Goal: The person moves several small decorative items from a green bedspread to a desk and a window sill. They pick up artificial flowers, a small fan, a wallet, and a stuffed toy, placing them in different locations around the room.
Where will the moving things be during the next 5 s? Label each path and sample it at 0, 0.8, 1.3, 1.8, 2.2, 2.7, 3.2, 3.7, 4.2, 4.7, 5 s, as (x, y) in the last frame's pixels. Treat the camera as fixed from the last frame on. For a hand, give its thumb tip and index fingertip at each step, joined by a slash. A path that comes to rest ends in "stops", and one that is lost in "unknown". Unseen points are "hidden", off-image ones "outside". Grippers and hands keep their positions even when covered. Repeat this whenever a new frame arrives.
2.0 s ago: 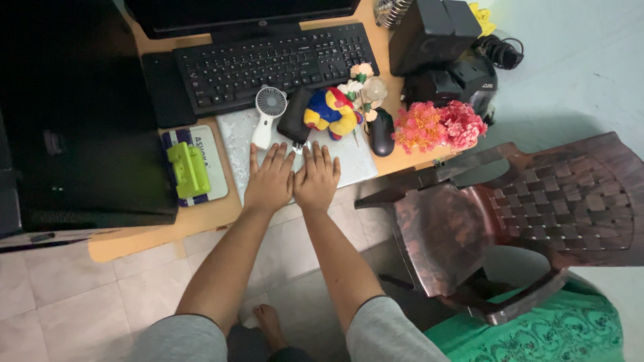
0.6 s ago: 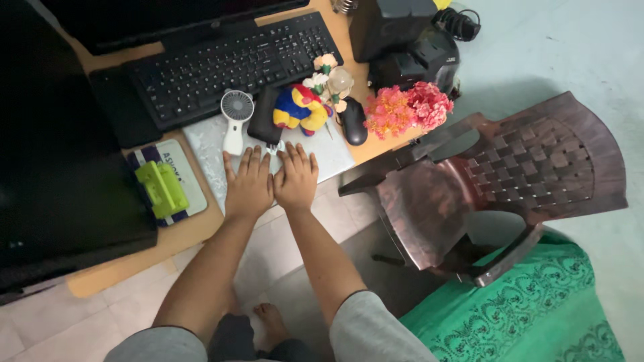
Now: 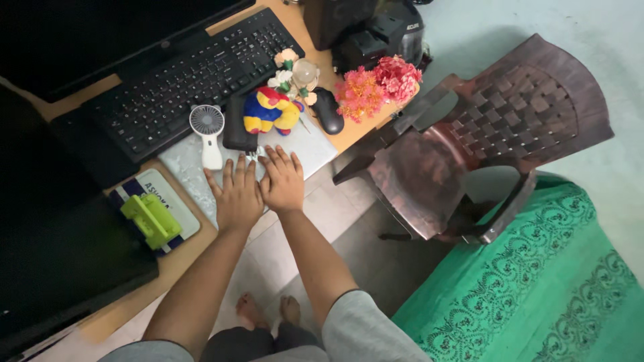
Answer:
red-pink artificial flowers in small pot: (397, 78) (397, 78) (397, 78) (397, 78) (397, 78) (397, 78) (397, 78) (397, 78) (388, 95) (390, 97) (393, 99)
orange-pink artificial flowers in small pot: (359, 94) (359, 94) (359, 94) (359, 94) (359, 94) (359, 94) (359, 94) (359, 94) (370, 105) (362, 114) (366, 108)
left hand: (257, 185)/(250, 163) (257, 188)/(250, 165) (260, 193)/(258, 166) (260, 193)/(252, 169) (271, 202)/(251, 174) (254, 166)/(236, 139) (269, 175)/(240, 134) (321, 159)/(293, 116) (358, 132)/(335, 82) (338, 130)/(337, 104) (343, 118)/(344, 101)
right hand: (266, 176)/(261, 159) (265, 178)/(261, 161) (261, 190)/(260, 159) (299, 216)/(272, 184) (300, 223)/(272, 189) (259, 174)/(253, 146) (270, 174)/(272, 138) (347, 154)/(342, 143) (362, 124)/(389, 104) (364, 125)/(376, 105) (362, 129)/(373, 112)

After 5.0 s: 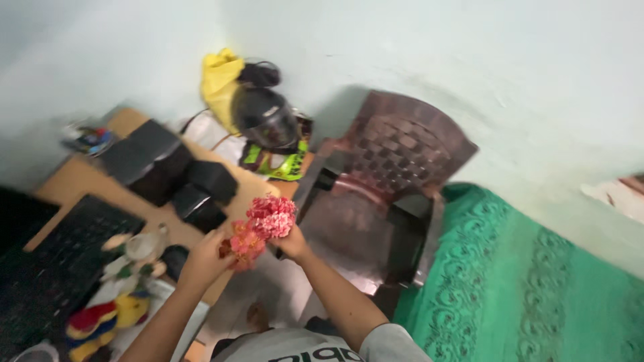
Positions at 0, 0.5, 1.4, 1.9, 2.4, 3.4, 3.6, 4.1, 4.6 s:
red-pink artificial flowers in small pot: (272, 216) (359, 207) (561, 158) (554, 156) stops
orange-pink artificial flowers in small pot: (245, 245) (323, 216) (520, 191) (534, 186) (541, 190) (576, 226) (577, 240) (597, 314) (636, 346)
left hand: (234, 254)/(229, 236) (311, 217)/(310, 205) (504, 192)/(501, 182) (515, 185)/(511, 176) (534, 182)/(533, 177) (525, 217)/(548, 188) (522, 233)/(542, 204) (539, 296)/(557, 264) (555, 314)/(574, 284)
right hand: (266, 239)/(270, 218) (340, 226)/(351, 209) (535, 168)/(548, 166) (524, 174)/(544, 166) (503, 207)/(503, 193) (542, 226)/(557, 235) (540, 240)/(564, 253) (549, 305)/(595, 325) (581, 335)/(624, 353)

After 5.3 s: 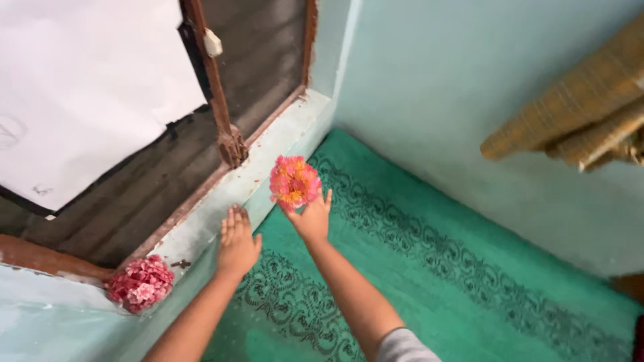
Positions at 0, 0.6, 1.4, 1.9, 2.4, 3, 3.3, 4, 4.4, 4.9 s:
orange-pink artificial flowers in small pot: (295, 182) (339, 190) (338, 150) (319, 107) (319, 82) (325, 83) stops
left hand: (258, 237)/(240, 211) (259, 209)/(252, 183) (261, 165)/(265, 150) (265, 164)/(273, 146) (262, 159)/(272, 141) (262, 163)/(265, 144) (267, 162)/(267, 144) (228, 203)/(240, 181) (229, 203)/(229, 184) (229, 212)/(223, 177)
right hand: (281, 207)/(301, 185) (327, 208)/(341, 194) (324, 167)/(343, 150) (308, 115)/(320, 102) (309, 92)/(323, 84) (270, 146)/(273, 131) (272, 168)/(274, 149) (270, 167)/(269, 154) stops

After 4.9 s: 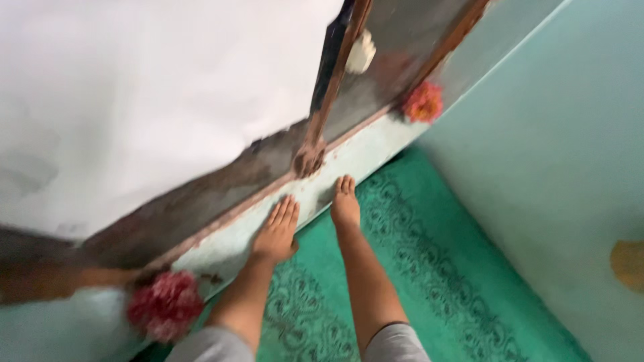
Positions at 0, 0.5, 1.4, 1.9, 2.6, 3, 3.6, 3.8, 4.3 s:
left hand: (293, 241)/(294, 202) (331, 293)/(317, 259) outside unknown
right hand: (340, 197)/(342, 176) (355, 338)/(365, 307) outside outside unknown

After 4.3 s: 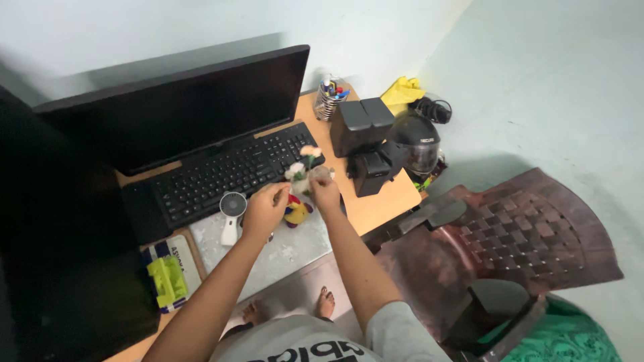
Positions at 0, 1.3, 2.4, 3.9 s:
bunch of peach and white artificial flowers: (302, 169) (303, 176) (296, 147) (305, 131)
left hand: (287, 190)/(288, 183) (307, 198)/(297, 185) (293, 177)/(292, 173) (306, 159)/(307, 157)
right hand: (310, 180)/(309, 182) (310, 203)/(308, 202) (351, 173)/(347, 166) (307, 211)/(303, 201)

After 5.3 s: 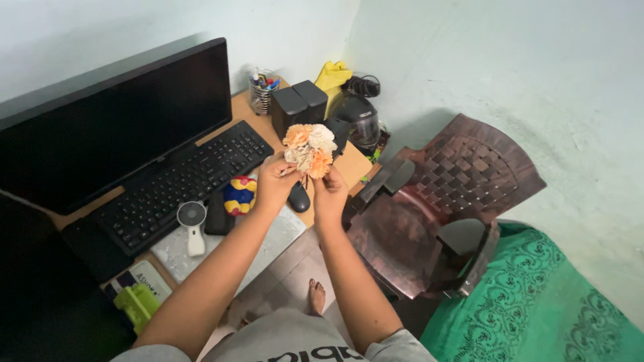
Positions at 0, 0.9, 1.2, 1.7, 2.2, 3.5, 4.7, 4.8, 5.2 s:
bunch of peach and white artificial flowers: (309, 149) (326, 151) (280, 132) (231, 162) (214, 163) (509, 272) (632, 245) (638, 248) outside
yellow, blue and red stuffed toy: (240, 195) (240, 195) (240, 195) (240, 195) (276, 195) (550, 310) outside outside outside
left hand: (302, 172)/(297, 166) (308, 160)/(307, 155) (280, 154)/(282, 150) (243, 181)/(244, 177) (230, 182)/(230, 179) (496, 285)/(498, 287) (617, 252)/(619, 255) (623, 254)/(624, 257) outside
right hand: (313, 171)/(314, 164) (330, 177)/(323, 171) (330, 197)/(325, 188) (304, 201)/(301, 192) (284, 215)/(285, 185) (509, 313)/(521, 294) outside outside outside

